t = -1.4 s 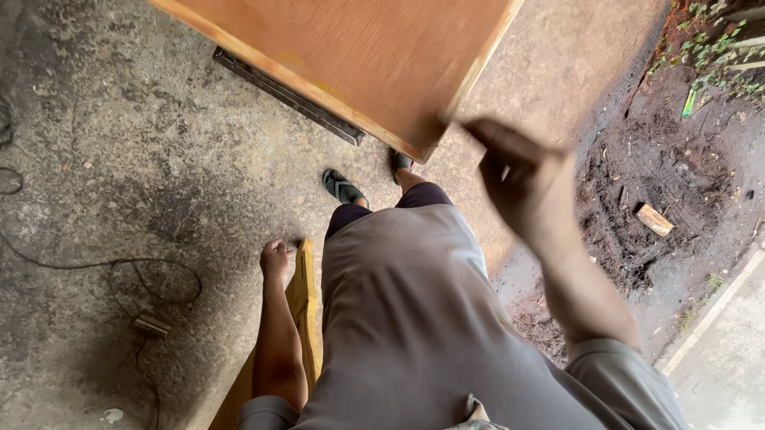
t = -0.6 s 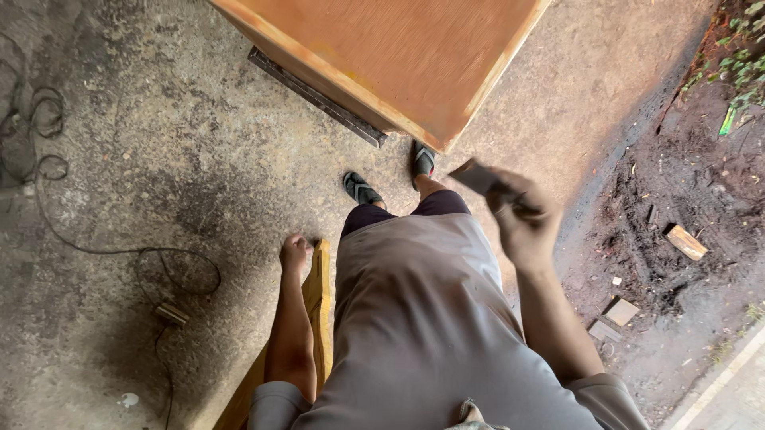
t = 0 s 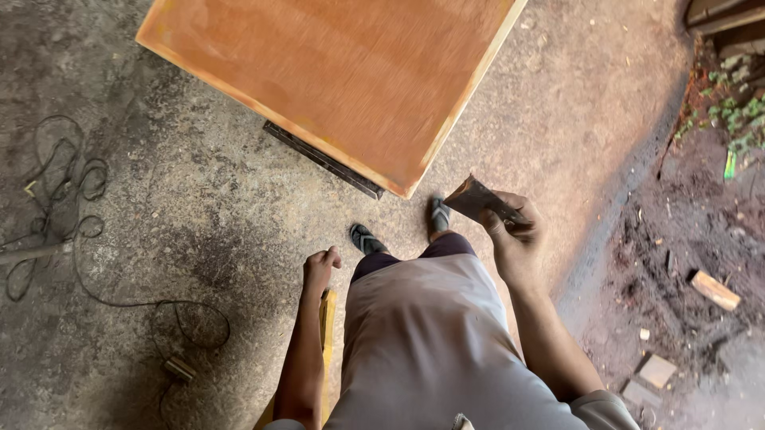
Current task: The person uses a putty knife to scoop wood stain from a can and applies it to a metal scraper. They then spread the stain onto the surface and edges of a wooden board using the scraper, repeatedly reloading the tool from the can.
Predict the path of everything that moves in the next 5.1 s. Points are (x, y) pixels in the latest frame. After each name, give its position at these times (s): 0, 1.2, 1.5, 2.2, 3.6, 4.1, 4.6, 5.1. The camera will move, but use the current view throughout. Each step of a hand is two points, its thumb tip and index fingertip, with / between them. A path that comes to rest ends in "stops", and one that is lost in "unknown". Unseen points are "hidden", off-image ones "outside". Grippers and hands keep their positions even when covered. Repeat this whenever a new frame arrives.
flat metal scraper: (480, 202) (539, 140) (611, 81) outside outside outside outside outside
left hand: (335, 246)/(337, 257) (533, 190)/(513, 169) (590, 105)/(592, 98) outside outside outside outside outside
right hand: (484, 211)/(490, 199) (560, 134)/(546, 122) (656, 76)/(633, 73) outside outside outside outside outside

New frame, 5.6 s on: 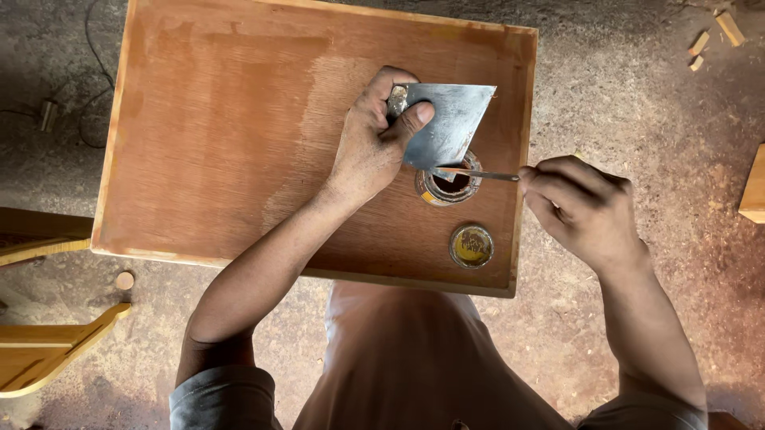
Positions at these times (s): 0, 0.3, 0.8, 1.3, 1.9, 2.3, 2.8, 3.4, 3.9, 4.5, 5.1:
flat metal scraper: (442, 124) (445, 129) (448, 130) (441, 126) (440, 122) (440, 136) (422, 168) (413, 203) (407, 196) (423, 197) (420, 191)
narrow putty knife with black handle: (500, 177) (514, 164) (500, 185) (523, 174) (503, 185) (538, 142) (548, 173) (509, 187) (461, 200) (465, 191) (469, 200)
left hand: (431, 107)/(423, 97) (431, 114)/(429, 102) (436, 118)/(429, 106) (428, 107)/(417, 96) (430, 110)/(418, 95) (428, 121)/(419, 110) (399, 189)/(402, 186) (402, 225)/(397, 227) (399, 218)/(388, 220) (411, 213)/(399, 217) (408, 203)/(400, 210)
right hand: (531, 172)/(535, 172) (536, 173)/(542, 174) (522, 198)/(531, 197) (547, 183)/(554, 181) (533, 195)/(540, 194) (560, 160)/(565, 152) (561, 194)/(559, 176) (515, 200)/(517, 182) (477, 237)/(471, 221) (477, 236)/(476, 216) (479, 235)/(475, 210)

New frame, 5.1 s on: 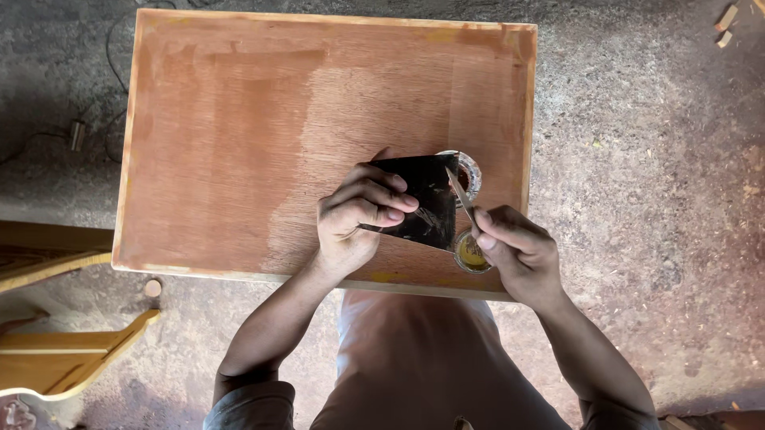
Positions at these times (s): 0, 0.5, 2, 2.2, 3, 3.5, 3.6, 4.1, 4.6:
flat metal scraper: (415, 199) (408, 196) (416, 216) (419, 224) stops
narrow putty knife with black handle: (467, 205) (500, 224) (503, 213) (499, 195) (533, 172) (535, 186) (528, 182) (550, 174) (534, 172)
left hand: (403, 212)/(395, 220) (399, 210)/(390, 215) (416, 239)/(408, 240) (414, 249)/(405, 249) (413, 251)/(412, 248) stops
right hand: (480, 239)/(473, 214) (522, 242)/(505, 219) (529, 211)/(516, 216) (526, 207)/(521, 198) (562, 189)/(562, 174) (577, 205)/(574, 184) (579, 195)/(561, 171) (562, 181)/(574, 163) (553, 183)/(571, 169)

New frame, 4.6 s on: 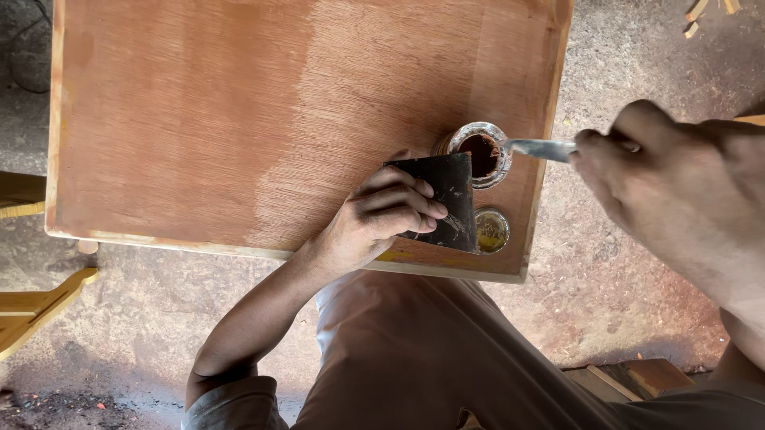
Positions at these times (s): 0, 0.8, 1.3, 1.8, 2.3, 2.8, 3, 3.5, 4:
flat metal scraper: (434, 201) (436, 202) (436, 205) (432, 208) (342, 143) (322, 171) (323, 170) (375, 190) (371, 193)
narrow putty knife with black handle: (565, 152) (537, 160) (522, 197) (525, 165) (486, 227) (480, 227) (478, 230) (528, 160) (537, 159)
left hand: (429, 231)/(427, 229) (432, 235)/(429, 232) (431, 242)/(423, 239) (430, 247)/(421, 245) (323, 151)/(297, 131) (298, 177)/(281, 158) (300, 175)/(284, 156) (377, 190)/(363, 140) (470, 193)/(438, 108)
right hand: (588, 167)/(606, 153) (580, 182)/(582, 173) (552, 219)/(550, 219) (543, 194)/(545, 188) (514, 245)/(506, 232) (501, 241)/(496, 228) (498, 241)/(492, 230) (563, 177)/(551, 172) (574, 177)/(560, 157)

